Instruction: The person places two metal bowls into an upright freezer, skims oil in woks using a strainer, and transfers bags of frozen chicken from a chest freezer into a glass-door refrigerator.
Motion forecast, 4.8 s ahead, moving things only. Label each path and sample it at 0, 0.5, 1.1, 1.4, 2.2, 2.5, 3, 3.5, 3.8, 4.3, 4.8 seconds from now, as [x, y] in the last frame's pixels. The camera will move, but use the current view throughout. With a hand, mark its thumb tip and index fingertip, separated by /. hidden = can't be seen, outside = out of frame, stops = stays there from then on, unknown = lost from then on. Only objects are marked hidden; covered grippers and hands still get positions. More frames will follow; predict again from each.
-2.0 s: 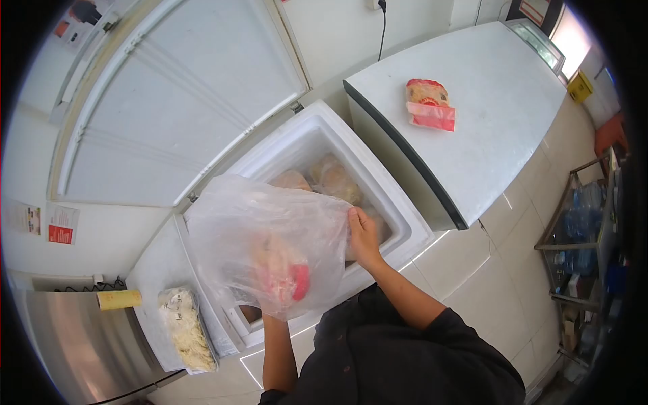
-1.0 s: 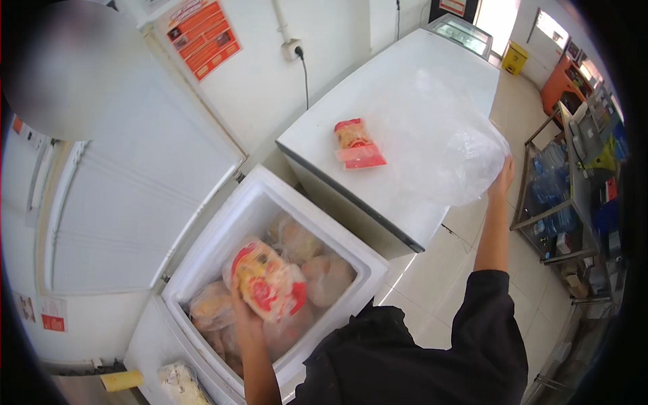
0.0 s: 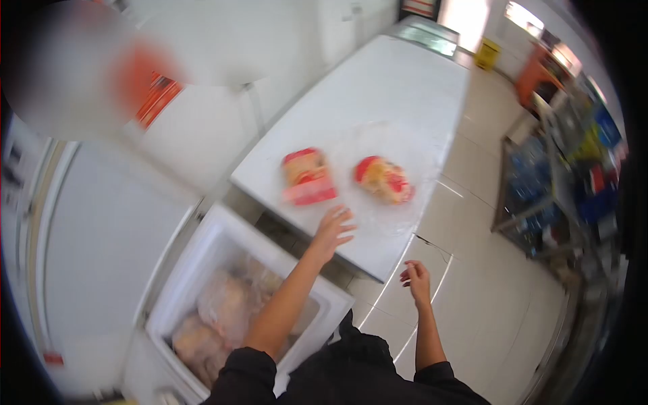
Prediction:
flatter chicken pack with red print: [307, 175] [307, 175] [307, 175] [307, 175] [307, 175] [307, 175] [307, 175] [307, 175] [307, 175] [304, 173] [302, 207]
white chest freezer lid: [106, 243] [106, 243] [106, 243] [106, 243] [107, 224] [104, 234] [222, 323] [238, 318] [228, 318] stops
left hand: [347, 214]/[344, 208] [238, 384]/[242, 381] outside outside [16, 220]/[13, 219] [17, 237]/[17, 234] outside [314, 380]/[307, 378] [315, 378]/[305, 378] [326, 360]/[324, 362] [351, 285]/[316, 280]
right hand: [411, 265]/[407, 265] [289, 311]/[288, 308] [268, 360]/[266, 355] [251, 364]/[251, 357] [353, 340]/[355, 335] [360, 327]/[360, 322] [353, 304]/[352, 300] [397, 339]/[394, 333] [369, 283]/[363, 271] [306, 206]/[302, 193] [291, 237]/[291, 236]

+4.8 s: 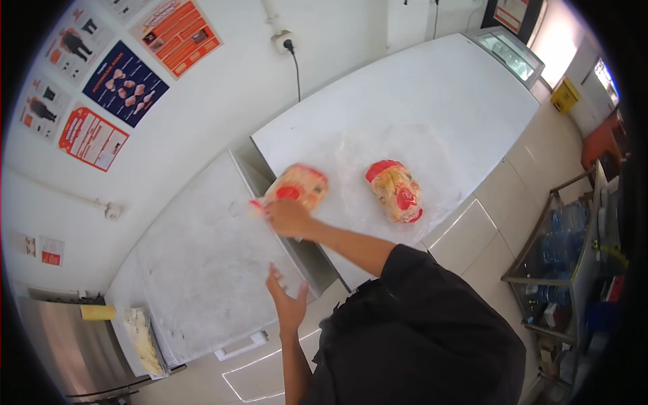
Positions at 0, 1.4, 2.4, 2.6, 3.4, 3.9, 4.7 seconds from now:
plump chicken pack with red print: [394, 191] [394, 191] [359, 189] [357, 194] [338, 195] [219, 336] outside
flatter chicken pack with red print: [296, 190] [241, 306] [238, 314] [234, 315] [222, 381] outside outside
left hand: [304, 285]/[274, 266] [230, 312]/[231, 310] [232, 321]/[230, 318] [229, 323]/[229, 321] [219, 398]/[220, 394] outside outside
right hand: [270, 218]/[272, 216] [422, 209]/[418, 196] [376, 208]/[369, 206] [369, 227]/[370, 220] [333, 166]/[326, 172] [213, 348]/[207, 332] outside

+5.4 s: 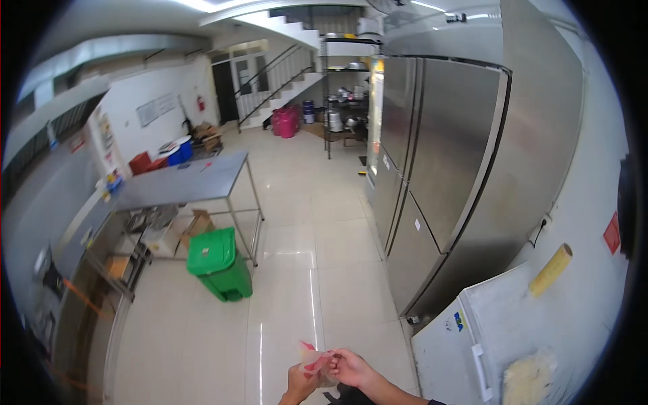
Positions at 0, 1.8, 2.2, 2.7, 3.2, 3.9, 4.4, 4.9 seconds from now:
plump chicken pack with red print: [324, 369] hidden hidden hidden hidden [352, 130] [369, 99] [387, 86]
flatter chicken pack with red print: [311, 361] hidden hidden hidden hidden [347, 130] [363, 107] [371, 94]
glass refrigerator door: [376, 122] [376, 122] [376, 122] [379, 101] [367, 96] [362, 108] [368, 90] [368, 90]

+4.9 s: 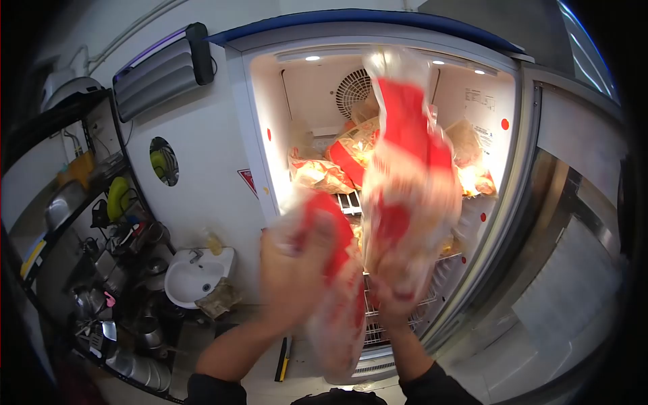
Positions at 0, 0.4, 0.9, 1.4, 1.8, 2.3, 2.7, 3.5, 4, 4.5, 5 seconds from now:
plump chicken pack with red print: [410, 197] [331, 118] [322, 139] [322, 139] [322, 139] [322, 139] [322, 139] [322, 139] [322, 139] [322, 139] hidden
flatter chicken pack with red print: [332, 289] [226, 291] [313, 253] [413, 226] [333, 109] [307, 118] [300, 127] [300, 121] [300, 121] [300, 121] hidden
glass refrigerator door: [562, 258] [562, 258] [562, 258] [562, 258] [562, 258] [562, 258] [562, 258] [562, 258] [538, 307] [537, 337] [469, 356]
left hand: [322, 212]/[332, 225] [168, 209]/[195, 215] [260, 148]/[289, 171] [330, 138]/[348, 158] [306, 280]/[320, 265] [306, 350]/[319, 341] [314, 357]/[319, 350] [289, 397]/[286, 400] [331, 395]/[329, 395] outside outside
right hand: [378, 275]/[418, 247] [355, 111]/[343, 124] [357, 303]/[339, 281] [464, 291]/[437, 262] [345, 101]/[332, 107] [301, 120]/[299, 85] [303, 133]/[302, 108] outside [532, 396]/[530, 391] outside outside

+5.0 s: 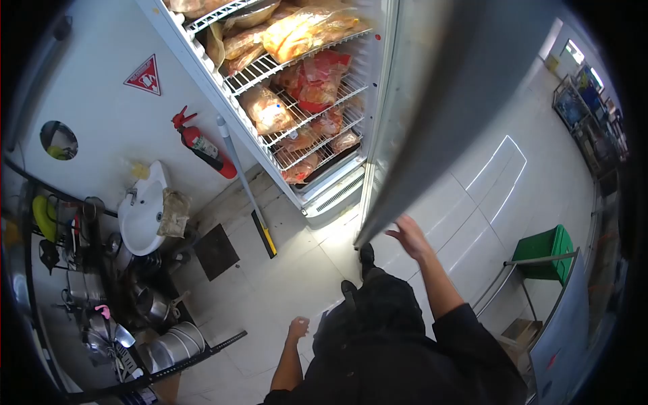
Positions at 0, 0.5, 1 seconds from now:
glass refrigerator door: [430, 111] [304, 64] [304, 64]
left hand: [309, 319]/[307, 320] [314, 328]/[312, 328] [343, 280]/[341, 281]
right hand: [399, 216]/[389, 211] [344, 275]/[341, 266] [458, 318]/[457, 320]

